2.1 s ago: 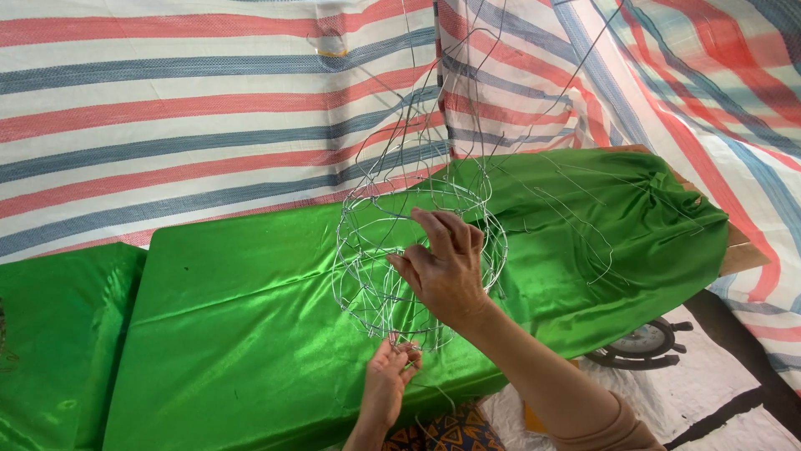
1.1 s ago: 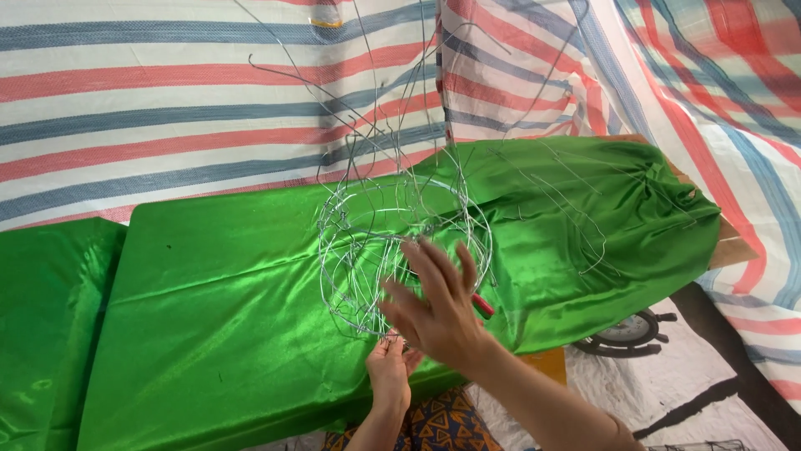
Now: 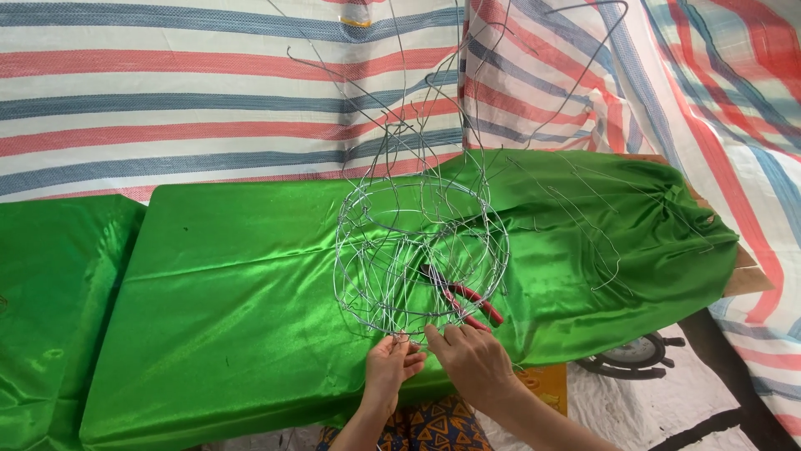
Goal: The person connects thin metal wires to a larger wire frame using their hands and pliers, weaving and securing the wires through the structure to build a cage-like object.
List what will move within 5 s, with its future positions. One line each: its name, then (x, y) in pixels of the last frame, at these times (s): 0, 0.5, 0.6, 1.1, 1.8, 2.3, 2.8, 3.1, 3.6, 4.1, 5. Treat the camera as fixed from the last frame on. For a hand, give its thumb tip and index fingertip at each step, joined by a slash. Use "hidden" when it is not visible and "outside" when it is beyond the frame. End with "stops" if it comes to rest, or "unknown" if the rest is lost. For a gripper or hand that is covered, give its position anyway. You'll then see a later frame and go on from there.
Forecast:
round wire cage frame: (421, 248) (420, 251) (417, 252) (411, 251) (409, 253) (408, 251) (418, 243) (442, 253) (425, 245) (420, 242) (413, 243)
long thin wire strand: (428, 338) (439, 345) (441, 348) (450, 353) (444, 360) (458, 353) (454, 324) (445, 312) (430, 291) (442, 290) (424, 302)
left hand: (407, 341)/(400, 334) (407, 346)/(390, 339) (407, 347)/(389, 339) (397, 354)/(387, 343) (420, 353)/(400, 332) (409, 345)/(393, 338) (410, 334)/(396, 333) (415, 344)/(406, 347) (416, 335)/(404, 333) (411, 334)/(399, 331) (409, 333)/(395, 329)
right hand: (446, 345)/(432, 323) (448, 362)/(449, 336) (447, 366)/(451, 344) (461, 368)/(462, 356) (450, 373)/(453, 366) (464, 366)/(468, 346) (457, 329)/(468, 339) (455, 309)/(468, 327) (438, 285)/(456, 301) (440, 306)/(468, 298) (425, 304)/(430, 303)

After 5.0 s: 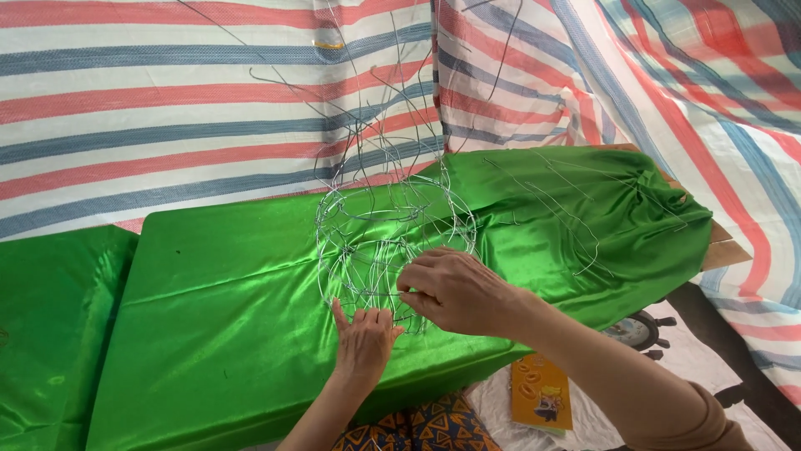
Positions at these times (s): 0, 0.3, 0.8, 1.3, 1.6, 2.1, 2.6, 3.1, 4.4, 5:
long thin wire strand: (400, 294) (395, 321) (417, 309) (427, 287) hidden hidden hidden hidden hidden hidden
left hand: (399, 333)/(384, 330) (392, 333)/(384, 332) (399, 332)/(395, 327) (396, 326)/(394, 334) (407, 326)/(403, 332) (401, 321)/(397, 325) (401, 324)/(393, 326) (403, 327)/(395, 335) (399, 320)/(388, 329) (396, 324)/(387, 334)
right hand: (400, 296)/(406, 295) (402, 318)/(401, 332) (429, 313)/(439, 326) (440, 304)/(438, 296) (411, 310)/(417, 309) (499, 271)/(495, 287) (434, 244)/(438, 259) (457, 236)/(473, 256) (457, 216)/(460, 213) (450, 246)/(458, 243)

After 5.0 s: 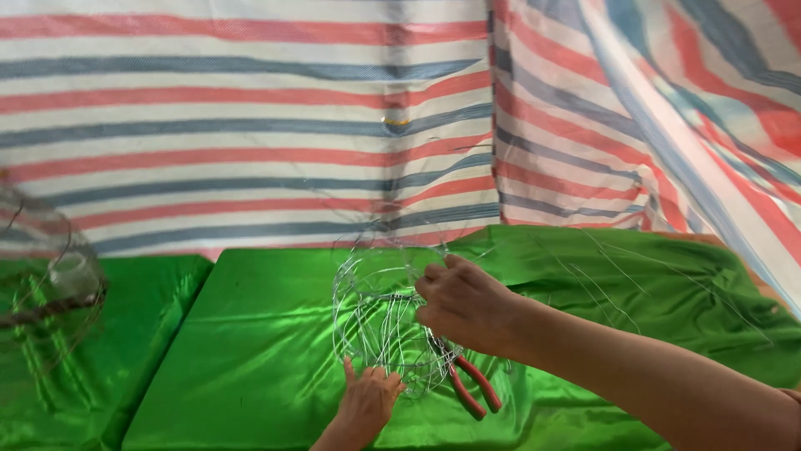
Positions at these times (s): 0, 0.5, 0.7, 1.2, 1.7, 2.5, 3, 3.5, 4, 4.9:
round wire cage frame: (400, 311) (398, 312) (399, 304) (323, 289) (316, 280) (333, 290) (330, 289) (334, 290) (337, 290) (341, 289)
long thin wire strand: hidden (401, 315) (476, 253) hidden hidden hidden (430, 320) (365, 380) (430, 363) (457, 344)
left hand: (399, 389)/(389, 398) (401, 386)/(391, 395) (394, 376)/(387, 385) (316, 346)/(313, 352) (308, 336)/(308, 344) (320, 350)/(325, 351) (328, 360)/(329, 358) (332, 369)/(333, 370) (332, 369)/(332, 366) (327, 376)/(341, 351)
right hand: (438, 324)/(445, 322) (403, 303)/(414, 297) (397, 298)/(402, 288) (369, 325)/(384, 309) (353, 326)/(365, 303) (370, 336)/(382, 314) (380, 338)/(389, 322) (353, 351)/(365, 349) (350, 360)/(355, 352) (362, 351)/(359, 346)

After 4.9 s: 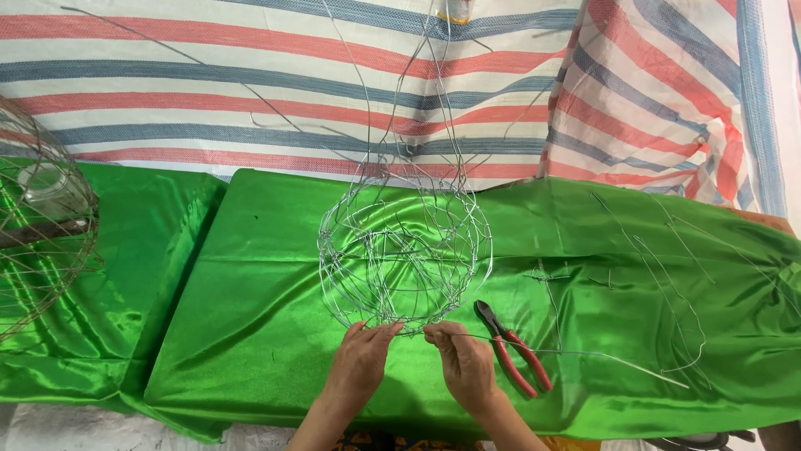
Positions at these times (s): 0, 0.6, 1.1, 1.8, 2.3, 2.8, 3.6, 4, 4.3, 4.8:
long thin wire strand: (557, 352) (553, 311) (546, 324) (548, 333) (542, 315) (541, 293) (563, 318) (557, 343) (548, 337) (490, 337)
left hand: (381, 344)/(399, 321) (367, 320)/(366, 308) (380, 329)/(387, 318) (394, 349)/(401, 321) (408, 340)/(408, 333) (405, 342)/(413, 325) (427, 333)/(426, 327) (415, 347)/(432, 339) (426, 335)/(432, 328) (414, 327)/(421, 323)
right hand: (436, 337)/(431, 329) (441, 323)/(435, 322) (429, 333)/(425, 326) (437, 332)/(432, 327) (435, 330)/(431, 326) (448, 317)/(449, 306) (557, 325)/(551, 300) (565, 338)/(552, 310) (559, 336)/(548, 316) (492, 349)/(470, 349)

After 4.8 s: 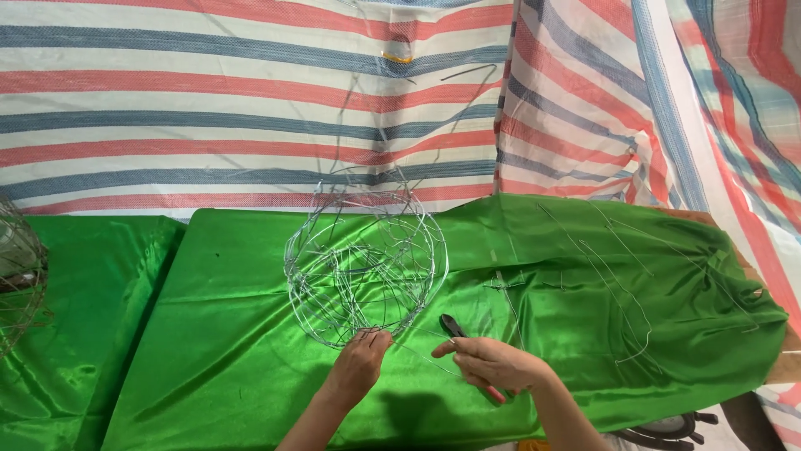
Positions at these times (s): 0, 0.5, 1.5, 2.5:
round wire cage frame: (365, 263) (373, 263) (396, 272) (408, 275)
long thin wire strand: (453, 345) (419, 314) (434, 234) (408, 296)
left hand: (383, 345)/(389, 341) (377, 344)/(390, 341) (394, 356)/(401, 358) (397, 360)/(404, 363)
right hand: (455, 355)/(435, 358) (417, 326)/(414, 334) (461, 235)/(439, 228) (395, 311)/(402, 320)

